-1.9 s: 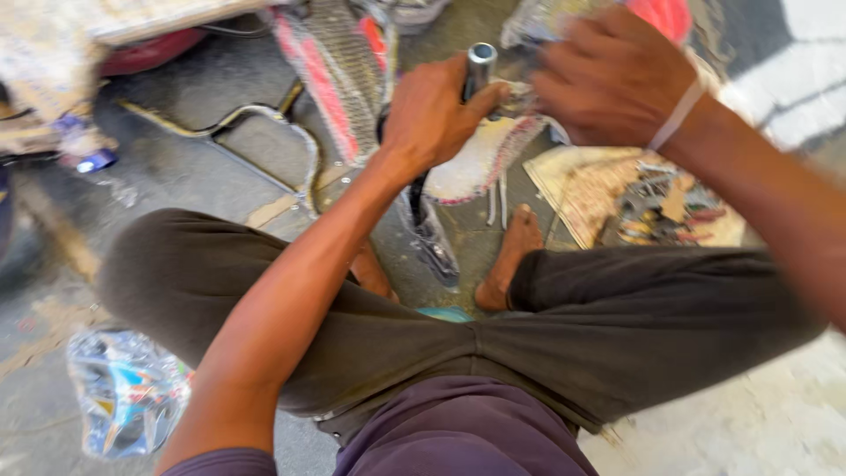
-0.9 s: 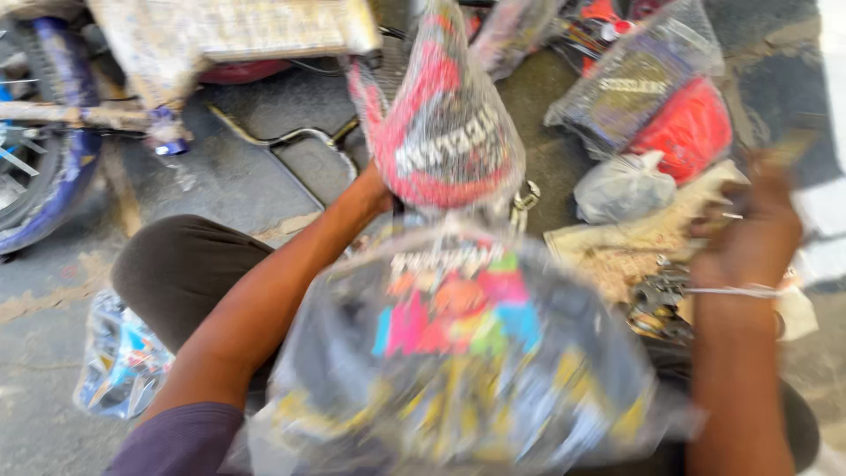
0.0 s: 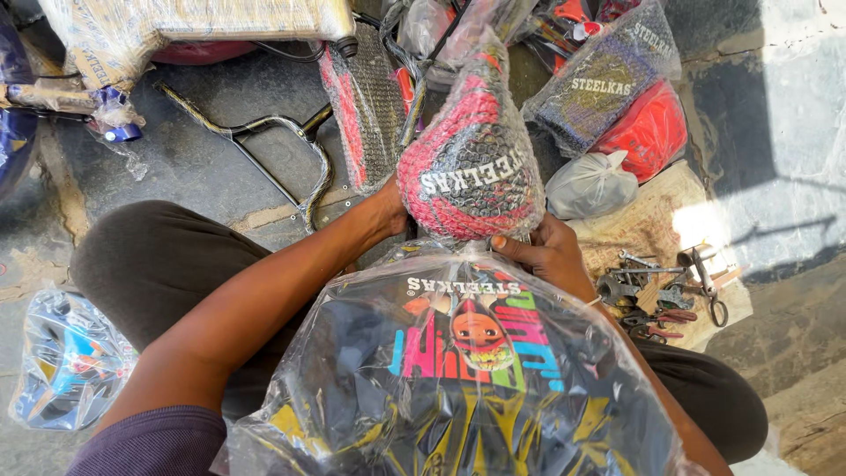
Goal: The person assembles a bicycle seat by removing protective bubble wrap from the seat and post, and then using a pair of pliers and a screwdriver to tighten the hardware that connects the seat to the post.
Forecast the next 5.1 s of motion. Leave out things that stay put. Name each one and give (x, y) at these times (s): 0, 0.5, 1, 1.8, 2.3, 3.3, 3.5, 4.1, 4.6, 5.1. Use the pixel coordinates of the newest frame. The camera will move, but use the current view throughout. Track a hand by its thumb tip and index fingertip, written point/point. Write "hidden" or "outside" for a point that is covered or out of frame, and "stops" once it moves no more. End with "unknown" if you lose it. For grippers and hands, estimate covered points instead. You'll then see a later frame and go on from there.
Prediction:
plastic-wrapped bicycle seat with post and backrest: (469, 172) (481, 205) (483, 220) (480, 223) (475, 224) (441, 210) (441, 214) (435, 215) (437, 203) (448, 199)
metal ring wrench: (612, 225) (559, 248) (571, 193) (563, 182) (557, 186) (619, 146) (557, 141) (483, 212) (530, 97) (544, 206)
left hand: (446, 161)/(466, 168) (460, 183)/(475, 183) (463, 204)/(473, 205) (461, 201)/(472, 204) (455, 209)/(468, 216) (482, 155)/(453, 152) (480, 167)/(455, 162) (473, 159)/(449, 154) (471, 155)/(448, 152) (478, 148)/(448, 149)
right hand: (497, 239)/(500, 220) (578, 192)/(561, 207) (565, 197)/(534, 202) (559, 191)/(527, 194) (555, 193)/(523, 201) (523, 206)/(561, 193) (492, 181)/(527, 168) (485, 212)/(497, 206) (501, 153)/(523, 144) (517, 211)/(544, 209)

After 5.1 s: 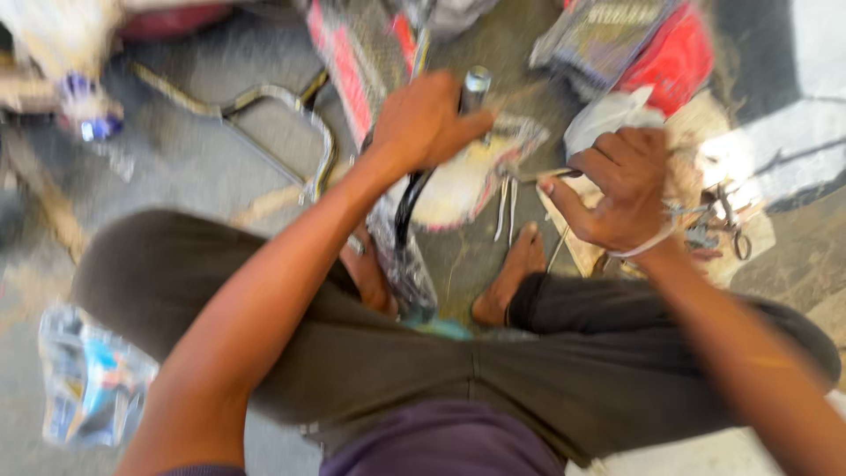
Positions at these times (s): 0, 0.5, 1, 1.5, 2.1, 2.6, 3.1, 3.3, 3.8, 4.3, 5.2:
plastic-wrapped bicycle seat with post and backrest: (460, 178) (457, 192) (455, 196) (459, 194) (464, 182) (466, 182) (463, 190) (466, 183) (461, 187) (462, 181) (470, 182)
metal ring wrench: (568, 172) (521, 52) (522, 188) (541, 183) (570, 176) (540, 120) (560, 181) (549, 126) (547, 130) (545, 134) (585, 146)
right hand: (539, 182)/(568, 175) (504, 138)/(521, 108) (516, 178)/(527, 183) (519, 126)/(536, 105) (544, 189)/(575, 177) (536, 117)/(569, 93) (534, 192)/(574, 179) (539, 146)/(574, 120) (526, 151)/(548, 145) (536, 153)/(573, 117) (551, 177)/(602, 147)

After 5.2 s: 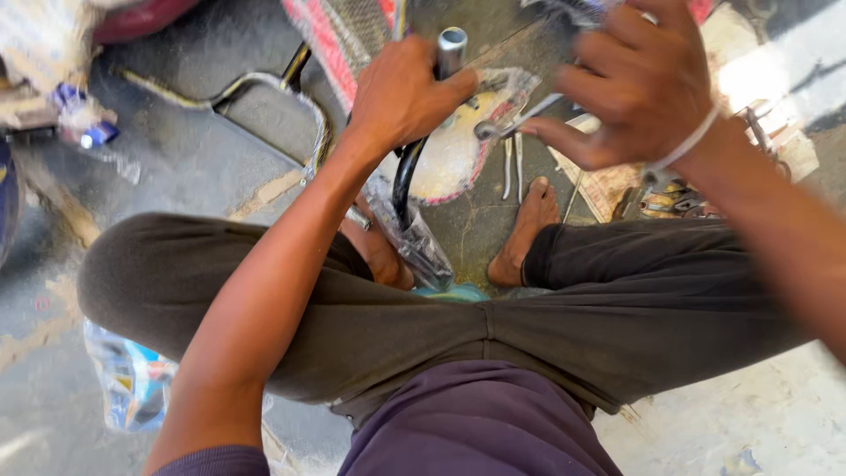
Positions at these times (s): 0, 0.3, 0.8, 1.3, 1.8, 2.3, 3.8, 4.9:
plastic-wrapped bicycle seat with post and backrest: (449, 148) (442, 150) (439, 148) (438, 164) (448, 156) (444, 147) (449, 159) (452, 152)
metal ring wrench: (562, 93) (536, 114) (506, 140) (448, 12) (514, 140) hidden (524, 78) hidden
left hand: (468, 81)/(425, 92) (462, 83)/(429, 95) (466, 84)/(428, 93) (460, 88)/(436, 91) (473, 81)/(435, 85) (466, 82)/(436, 94) (471, 91)/(431, 101) (473, 89)/(442, 97)
right hand: (529, 131)/(580, 91) (499, 77)/(512, 29) (495, 146)/(509, 155) (490, 90)/(503, 44) (499, 131)/(518, 137) (500, 83)/(518, 52) (506, 107)/(563, 72) (496, 92)/(517, 54)

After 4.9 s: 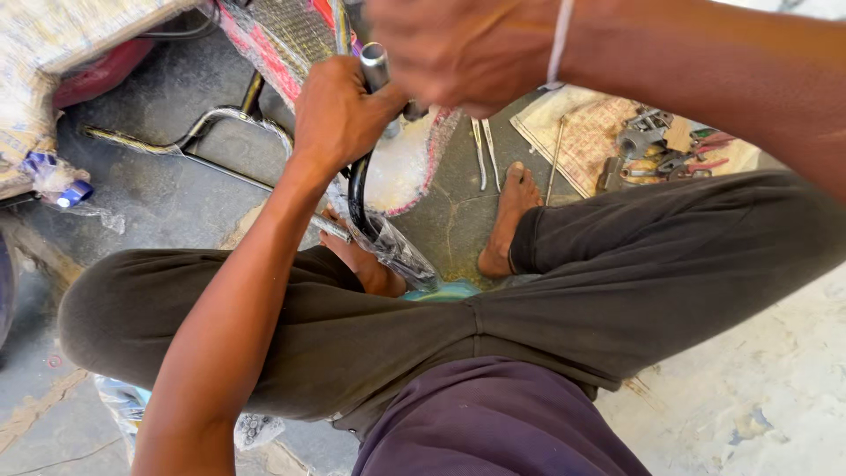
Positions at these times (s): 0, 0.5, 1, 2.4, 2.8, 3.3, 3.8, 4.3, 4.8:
metal ring wrench: hidden (466, 67) (491, 100) hidden (468, 66) (494, 115) (429, 80) (474, 105) (494, 113)
left hand: (405, 92)/(381, 104) (404, 94)/(374, 106) (405, 92)/(372, 109) (405, 99)/(375, 116) (404, 91)/(379, 107) (400, 96)/(371, 118) (402, 96)/(373, 120) (400, 97)/(378, 116) (401, 88)/(376, 111)
right hand: (423, 92)/(433, 52) (455, 81)/(484, 49) (480, 128)/(516, 93) (429, 88)/(433, 52) (454, 84)/(483, 44) (472, 136)/(517, 112) (440, 99)/(456, 51) (451, 124)/(472, 103) (467, 131)/(501, 110)

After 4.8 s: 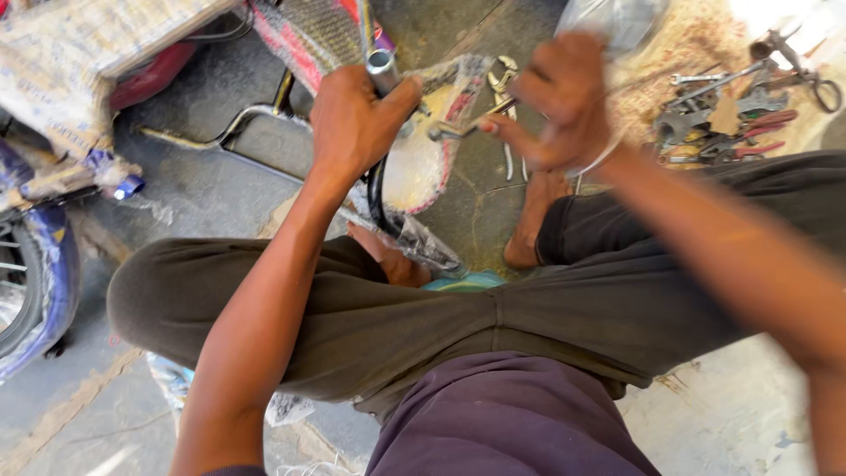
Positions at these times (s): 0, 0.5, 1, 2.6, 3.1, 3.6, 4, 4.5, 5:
plastic-wrapped bicycle seat with post and backrest: (412, 152) (424, 154) (421, 159) outside outside hidden hidden hidden hidden
metal ring wrench: (509, 103) (440, 69) (489, 88) hidden hidden hidden hidden hidden hidden
silver slip-joint pliers: (509, 122) (509, 122) (509, 122) (509, 122) (509, 122) (509, 122) (503, 121) (680, 83) (684, 78)
long screwdriver with pink handle: (545, 163) (545, 163) (545, 163) (545, 163) (545, 163) (545, 163) (545, 163) (545, 163) (605, 88)
left hand: (412, 83)/(390, 107) (421, 92)/(399, 110) (417, 89)/(394, 111) outside (225, 402)/(219, 408) (251, 353)/(238, 353) (268, 188)/(255, 158) (309, 11)/outside outside/(202, 2)
right hand: (480, 123)/(517, 99) (458, 94)/(446, 39) (470, 109)/(493, 83) unknown

